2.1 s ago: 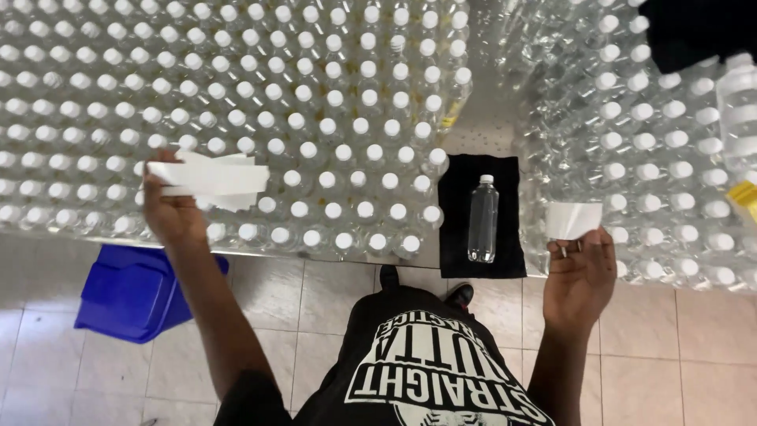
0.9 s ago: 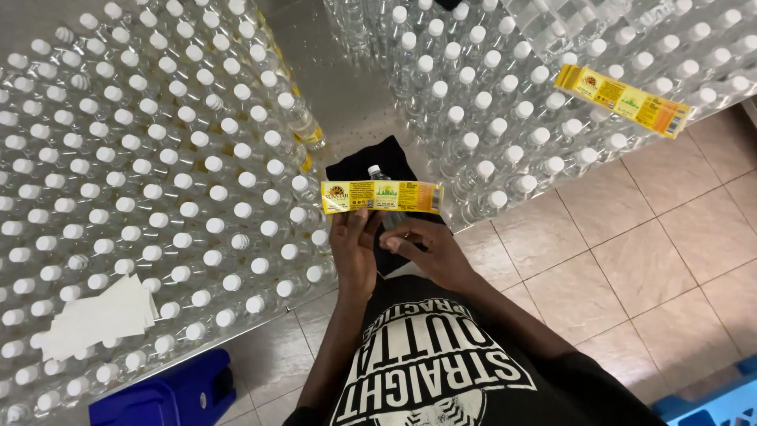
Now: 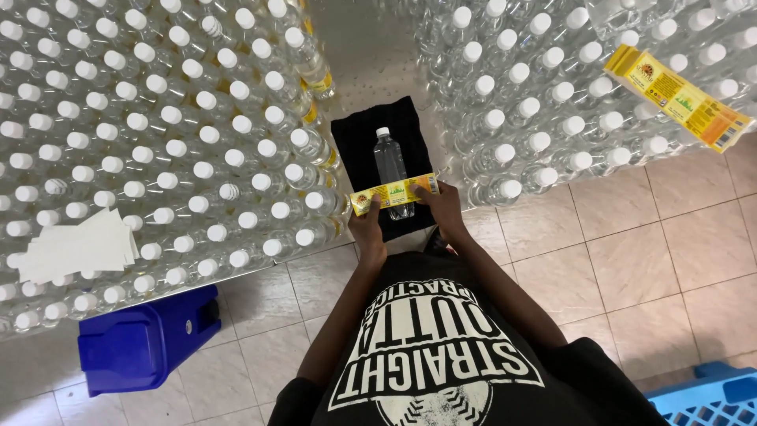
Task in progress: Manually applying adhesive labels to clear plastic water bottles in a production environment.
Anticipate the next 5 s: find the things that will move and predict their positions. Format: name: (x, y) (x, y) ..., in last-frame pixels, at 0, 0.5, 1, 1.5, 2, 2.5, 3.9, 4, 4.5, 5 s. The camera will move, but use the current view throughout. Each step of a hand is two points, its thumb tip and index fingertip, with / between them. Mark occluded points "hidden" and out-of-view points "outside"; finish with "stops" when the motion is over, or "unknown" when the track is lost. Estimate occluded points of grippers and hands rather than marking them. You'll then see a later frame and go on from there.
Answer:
clear plastic bottle with white cap: (393, 173) (393, 173) (393, 173) (393, 174) (405, 169) (378, 175) (499, 165) (492, 170) (441, 197) (436, 173)
yellow adhesive label: (395, 193) (395, 196) (395, 196) (395, 191) (433, 192) (420, 183) (439, 151) (433, 158) (422, 213) (405, 197)
left hand: (379, 194)/(369, 196) (379, 196)/(369, 196) (379, 197)/(368, 197) (385, 194)/(379, 196) (383, 187)/(364, 166) (383, 158)/(359, 151) (455, 213)/(441, 175) (450, 203)/(436, 168) (452, 224)/(426, 183) (422, 232)/(399, 192)
right hand: (410, 186)/(418, 183) (409, 189)/(418, 185) (408, 192)/(416, 188) (401, 188)/(413, 185) (419, 206)/(431, 173) (406, 211)/(420, 178) (471, 167)/(511, 141) (460, 179)/(501, 149) (425, 232)/(442, 177) (405, 201)/(435, 169)

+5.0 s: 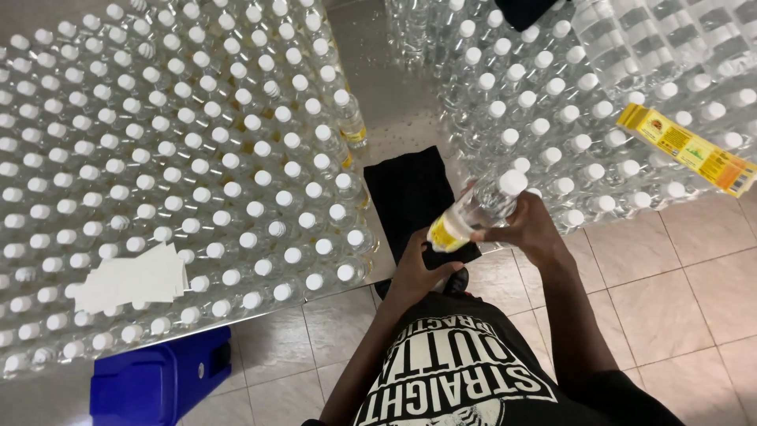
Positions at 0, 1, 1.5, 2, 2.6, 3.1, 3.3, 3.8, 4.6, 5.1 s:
clear plastic bottle with white cap: (475, 212) (359, 145) stops
clear plastic bottle with white cap: hidden hidden hidden (410, 14) (434, 102) (433, 206) (429, 207) (444, 206) stops
yellow adhesive label: (447, 233) (360, 157) (360, 157) (360, 157) (360, 157) (360, 157) (360, 157) hidden hidden hidden
yellow adhesive label: hidden hidden hidden hidden hidden hidden hidden (704, 144) (708, 148) (493, 206)
left hand: (462, 267)/(435, 231) (431, 284)/(421, 262) (434, 286)/(424, 264) (416, 299)/(415, 282) (420, 290)/(424, 275) (430, 295)/(434, 283) (430, 295)/(432, 282) (425, 253)/(421, 239) (458, 245)/(455, 229) (454, 215)/(447, 195)
right hand: (452, 236)/(477, 208) (379, 184)/(382, 164) (402, 188)/(400, 170) (408, 15)/outside (419, 107)/(449, 86) (418, 180)/(437, 171) (412, 185)/(431, 178) (473, 177)/(480, 165) (676, 151)/(668, 140) (489, 204)/(487, 192)

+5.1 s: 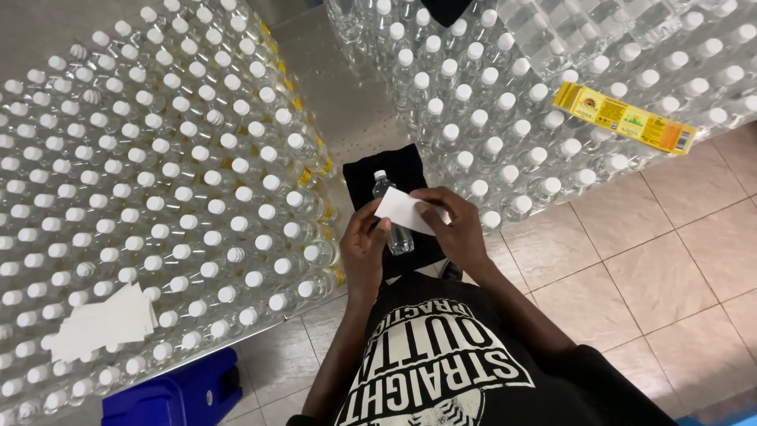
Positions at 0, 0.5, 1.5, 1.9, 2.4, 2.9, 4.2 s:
yellow adhesive label: (409, 211) (381, 232) (376, 235) (373, 250) (385, 230) (392, 254) (400, 206)
left hand: (386, 222)/(380, 202) (369, 229)/(363, 220) (343, 228)/(340, 213) (362, 231)/(339, 210) (376, 237)/(373, 218) (370, 231)/(388, 221) (60, 328)/(80, 318)
right hand: (421, 205)/(417, 194) (373, 236)/(372, 215) (419, 225)/(416, 225) (416, 225)/(412, 209) (406, 216)/(403, 215) (385, 238)/(384, 232) (433, 201)/(434, 195)

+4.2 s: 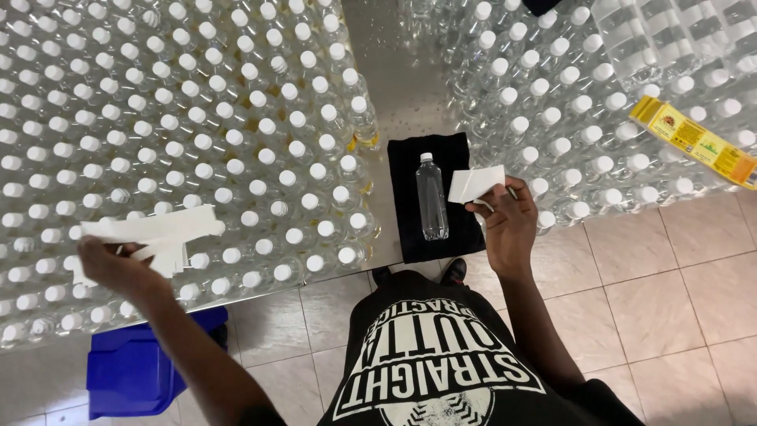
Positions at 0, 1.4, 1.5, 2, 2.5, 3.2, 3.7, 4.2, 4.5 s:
yellow adhesive label: (477, 185) (434, 186) (433, 187) (436, 208) (432, 213) (433, 215) (432, 218) (432, 212) (446, 215)
white backing paper strip: (151, 228) (127, 252) stops
left hand: (93, 251)/(113, 245) (421, 192)/(413, 180) (420, 192)/(409, 181) (425, 208)/(420, 212) (426, 212)/(417, 218) (426, 213)/(417, 219) (425, 215)/(418, 221) (428, 213)/(417, 215) (408, 206)/(396, 196)
right hand: (500, 187)/(500, 182) (459, 213)/(452, 207) (458, 217)/(448, 220) (458, 207)/(462, 205) (451, 215)/(458, 210) (451, 216)/(456, 213) (448, 217)/(451, 216) (441, 214)/(448, 210) (452, 230)/(461, 209)

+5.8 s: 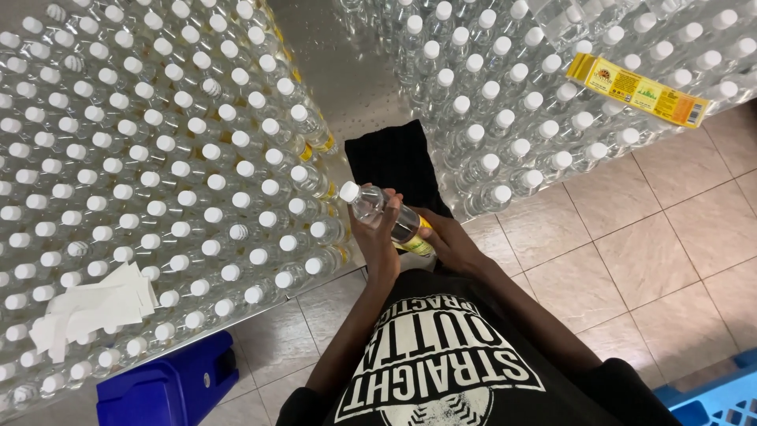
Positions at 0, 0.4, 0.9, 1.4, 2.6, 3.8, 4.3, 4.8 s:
clear plastic bottle with white cap: (384, 215) (418, 209) (476, 185) (452, 208) (443, 213) (326, 160) (319, 130) (319, 130)
yellow adhesive label: (416, 238) (379, 220) (421, 177) (421, 227) (412, 235) hidden hidden hidden
left hand: (398, 198)/(370, 185) (448, 221)/(419, 177) (443, 223)/(430, 193) (442, 231)/(420, 203) (443, 252)/(412, 219) (388, 276)/(381, 254) (385, 272)/(380, 252) (374, 279)/(379, 272)
right hand: (420, 227)/(402, 209) (410, 237)/(424, 198) (448, 196)/(472, 169) (419, 236)/(435, 202) (430, 237)/(435, 187) (330, 169)/(326, 140) (349, 86)/(348, 67) outside

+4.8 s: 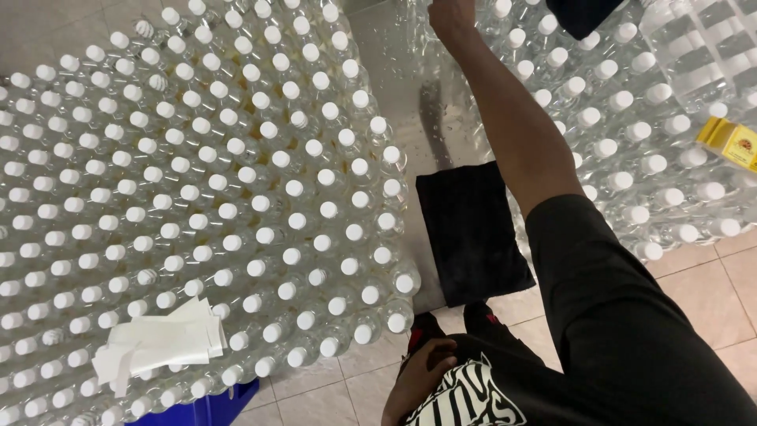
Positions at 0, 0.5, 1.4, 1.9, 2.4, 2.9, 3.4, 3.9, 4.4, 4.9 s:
clear plastic bottle with white cap: (435, 17) (441, 72) (471, 246) (497, 256) stops
yellow adhesive label: hidden hidden outside outside outside (583, 272) (549, 293) (550, 304) (564, 323) (508, 285)
left hand: (456, 357)/(456, 344) (444, 357)/(444, 343) (480, 354)/(478, 336) (526, 327)/(518, 311) (547, 334)/(540, 316) (541, 296)/(526, 262) (523, 295)/(513, 280) (535, 297)/(526, 284) (535, 300)/(538, 282) (474, 277)/(467, 255)
right hand: (432, 23)/outside (424, 69)/(447, 38) (450, 222)/(466, 204) (705, 208)/(705, 190) outside (608, 274)/(611, 263) (535, 305)/(550, 283) (532, 310)/(539, 280) (561, 284)/(550, 280) (578, 293)/(571, 284)

